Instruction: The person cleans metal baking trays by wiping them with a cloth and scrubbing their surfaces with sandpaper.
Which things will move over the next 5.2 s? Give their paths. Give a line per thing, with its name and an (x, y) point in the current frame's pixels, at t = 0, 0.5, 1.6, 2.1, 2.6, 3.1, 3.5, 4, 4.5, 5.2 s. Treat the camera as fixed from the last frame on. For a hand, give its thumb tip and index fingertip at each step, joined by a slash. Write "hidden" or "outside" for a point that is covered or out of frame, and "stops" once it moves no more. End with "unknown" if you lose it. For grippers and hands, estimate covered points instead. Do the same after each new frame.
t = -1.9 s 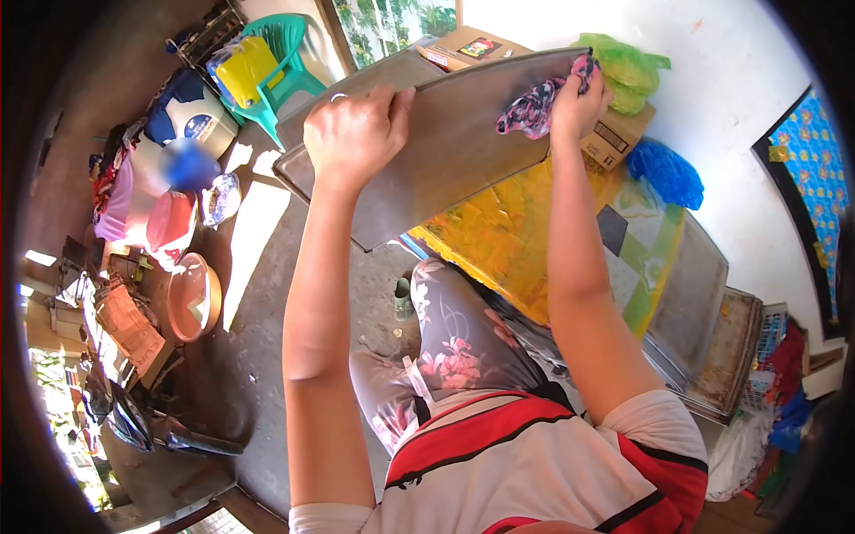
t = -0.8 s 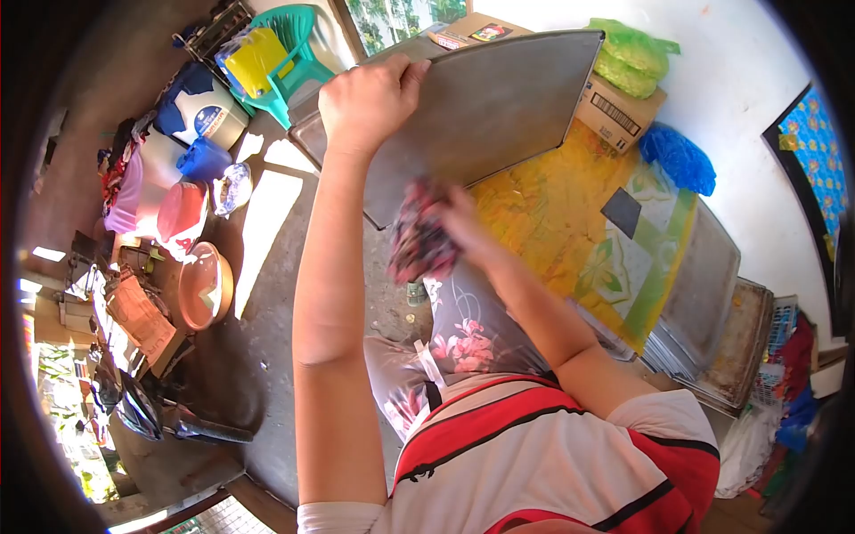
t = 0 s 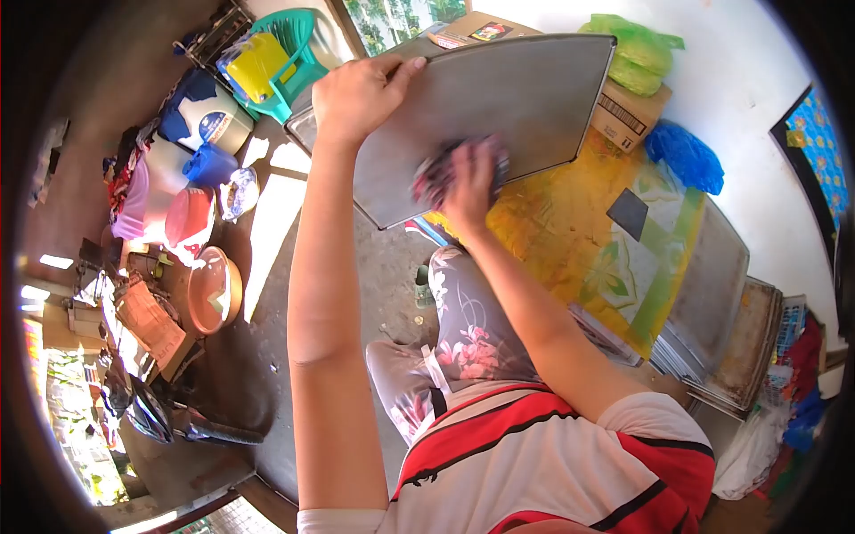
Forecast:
metal baking tray: (461, 113) (447, 132) (442, 140) (447, 140) (398, 180) (377, 142) (384, 110) (372, 110) (381, 108) (388, 102)
pink and black patterned cloth: (454, 174) (449, 117) (402, 237) (453, 228) (499, 194) (458, 194) (478, 201) (463, 95) (381, 148) (393, 156)
left hand: (420, 63)/(394, 76) (424, 56)/(409, 66) (415, 64)/(416, 60) (422, 118)/(396, 104) (344, 225)/(344, 228) (353, 195)/(355, 195) (390, 171)/(381, 160) (319, 191)/(311, 207) (316, 189)/(338, 183) (362, 176)/(320, 173)
right hand: (455, 170)/(457, 146) (382, 143)/(385, 104) (388, 263)/(386, 237) (467, 209)/(476, 180) (526, 145)/(506, 135) (474, 163)/(460, 154) (502, 166)/(479, 163) (488, 63)/(473, 59) (373, 162)/(379, 139) (386, 143)/(389, 146)

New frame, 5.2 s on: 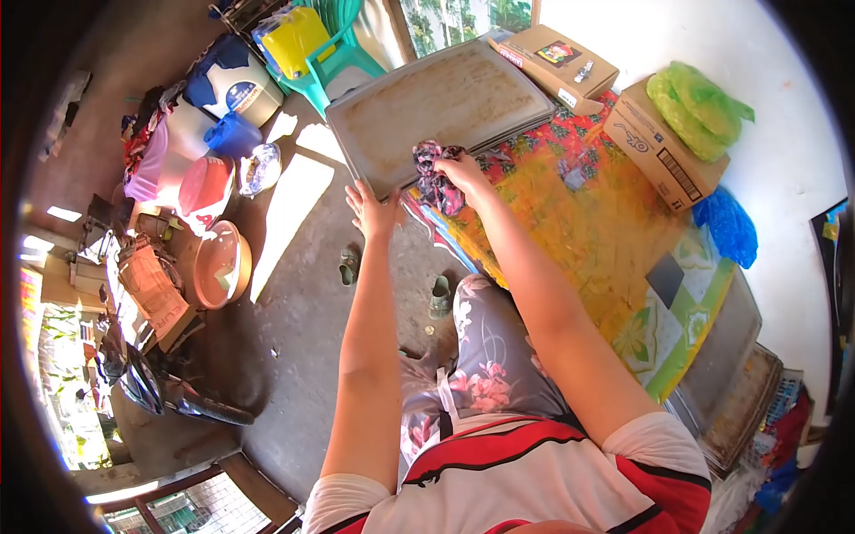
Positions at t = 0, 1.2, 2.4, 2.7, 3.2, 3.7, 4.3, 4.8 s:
pink and black patterned cloth: (438, 176) (553, 216) (608, 228) (608, 228) (608, 228) hidden hidden hidden
metal baking tray: (724, 340) (724, 340) (718, 343) (721, 353) (721, 372) (610, 301) (513, 268) (525, 266)
left hand: (400, 191)/(354, 180) (559, 224)/(573, 217) (682, 345)/(679, 336) (675, 339)/(673, 332) (675, 322)/(672, 312) (496, 286)/(507, 282) (407, 344)/(423, 340) (428, 335)/(445, 327)
right hand: (435, 165)/(437, 168) (569, 252)/(579, 223) (709, 400)/(706, 399) (715, 420)/(711, 424) (707, 458)/(708, 447) (702, 360)/(699, 347) (632, 228)/(647, 220) (654, 262)/(686, 271)

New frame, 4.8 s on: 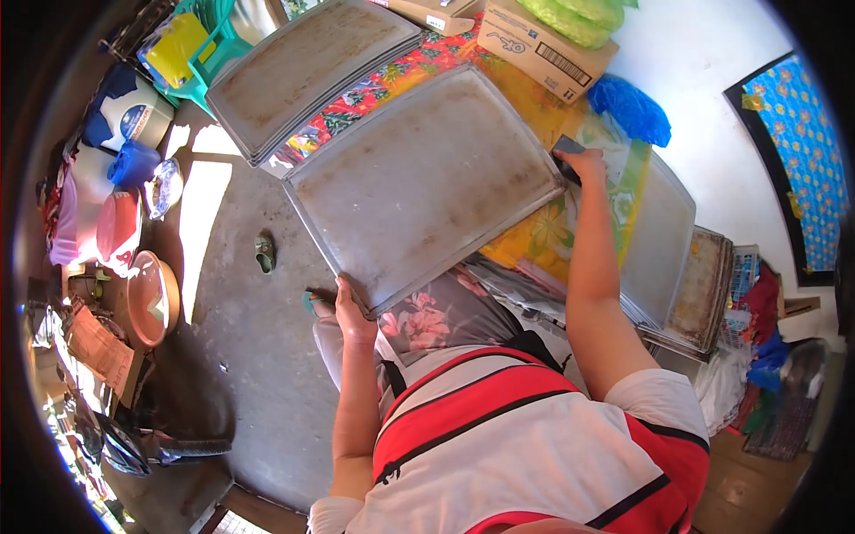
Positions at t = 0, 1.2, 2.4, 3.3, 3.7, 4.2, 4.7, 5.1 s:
metal baking tray: (421, 184) (401, 198) (401, 186) (410, 171) (413, 173) (412, 180) (425, 177) (428, 172)
dark square of sandpaper: (568, 156) (418, 174) (504, 81) (334, 179) (321, 207) (457, 118) (374, 157) (353, 158)
left hand: (338, 277)/(353, 266) (347, 271)/(375, 254) (367, 279)/(344, 256) (374, 275)/(350, 255) (375, 275)/(353, 254) (382, 290)/(366, 262) (385, 289)/(364, 264) (389, 287)/(368, 263)
right hand: (557, 152)/(596, 156) (425, 178)/(441, 139) (486, 88)/(519, 71) (345, 186)/(353, 144) (332, 216)/(332, 170) (451, 134)/(476, 105) (384, 164)/(393, 134) (364, 166)/(378, 129)

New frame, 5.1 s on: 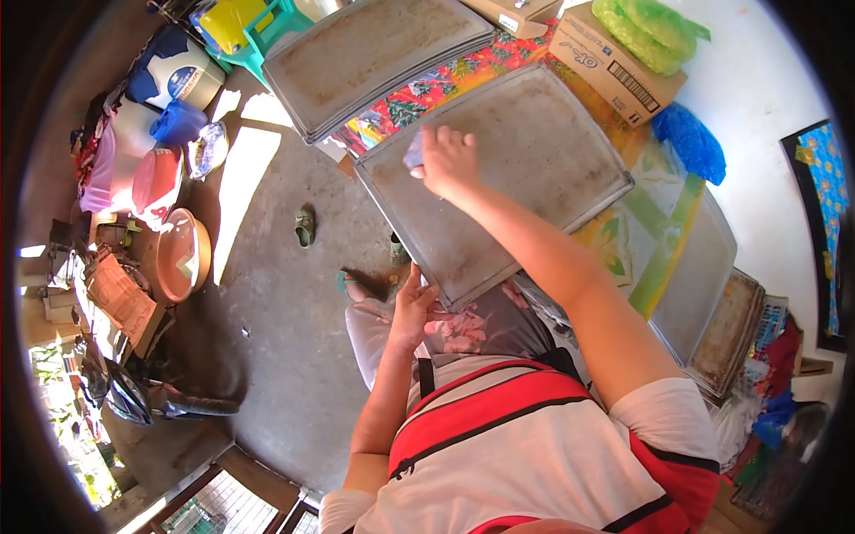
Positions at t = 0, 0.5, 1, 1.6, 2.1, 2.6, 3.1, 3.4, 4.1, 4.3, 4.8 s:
dark square of sandpaper: (417, 152) (456, 204) (579, 163) (574, 166) (458, 214) (392, 222) (365, 212) (531, 169) (566, 198) (485, 232) (498, 214)
left hand: (435, 288)/(417, 259) (434, 289)/(413, 256) (427, 286)/(409, 253) (431, 285)/(412, 254) (435, 287)/(416, 257) (436, 286)/(419, 257) (438, 283)/(442, 272) (428, 293)/(423, 269) (435, 309)/(442, 281) (438, 309)/(443, 281) (435, 316)/(436, 277)
right hand: (425, 160)/(444, 125) (456, 214)/(477, 172) (579, 175)/(604, 146) (559, 180)/(590, 158) (470, 221)/(490, 178) (393, 234)/(403, 189) (390, 217)/(375, 201) (539, 159)/(550, 150) (543, 215)/(578, 180) (497, 247)/(520, 202) (501, 236)/(517, 189)

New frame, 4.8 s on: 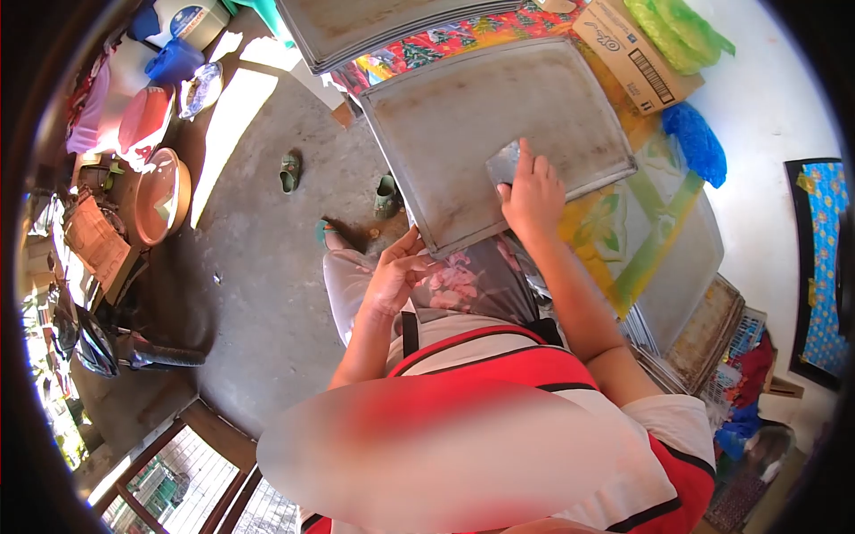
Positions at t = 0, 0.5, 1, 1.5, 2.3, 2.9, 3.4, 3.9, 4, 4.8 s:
dark square of sandpaper: (505, 166) (469, 181) (359, 158) (371, 153) (387, 147) (428, 129) (396, 128) (622, 111) (630, 117) (514, 98)
left hand: (427, 261)/(432, 222) (430, 268)/(429, 221) (430, 262)/(431, 227) (440, 225)/(444, 219) (440, 227)/(444, 215) (439, 226)/(444, 219) (438, 227)/(442, 219) (431, 227)/(407, 195) stops
right hand: (505, 189)/(529, 144) (464, 203)/(490, 157) (383, 170)/(377, 154) (441, 159)/(414, 162) (395, 135)/(405, 111) (434, 121)/(444, 106) (412, 118)/(419, 104) (603, 106)/(639, 117) (612, 110)/(646, 120) (522, 107)/(551, 85)

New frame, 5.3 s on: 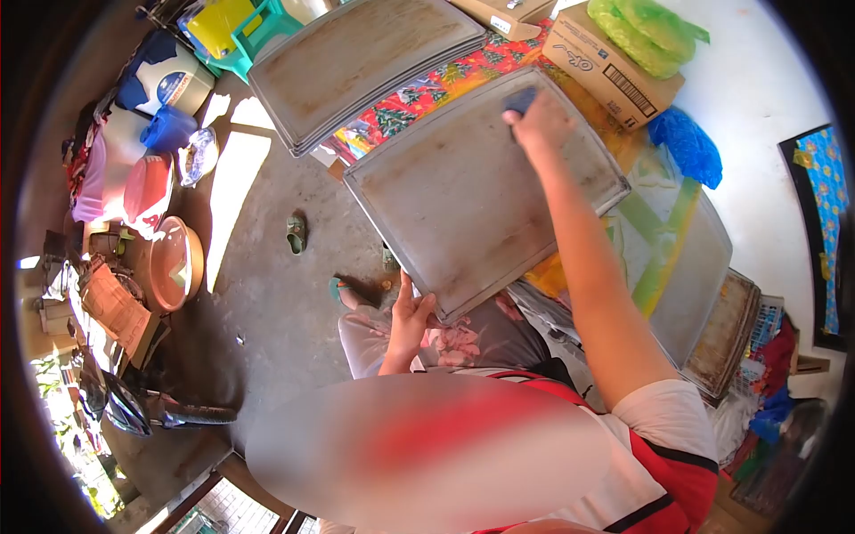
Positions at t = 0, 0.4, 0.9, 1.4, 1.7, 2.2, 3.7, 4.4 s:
dark square of sandpaper: (521, 104) (497, 125) (519, 82) (448, 115) (414, 135) (358, 172) (570, 156) (562, 132)
right hand: (494, 125)/(523, 105) (481, 146)/(511, 122) (508, 99)/(539, 79) (452, 131)/(476, 99) (420, 150)/(442, 117) (369, 183)/(378, 147) (566, 169)/(597, 152) (555, 144)/(584, 130)

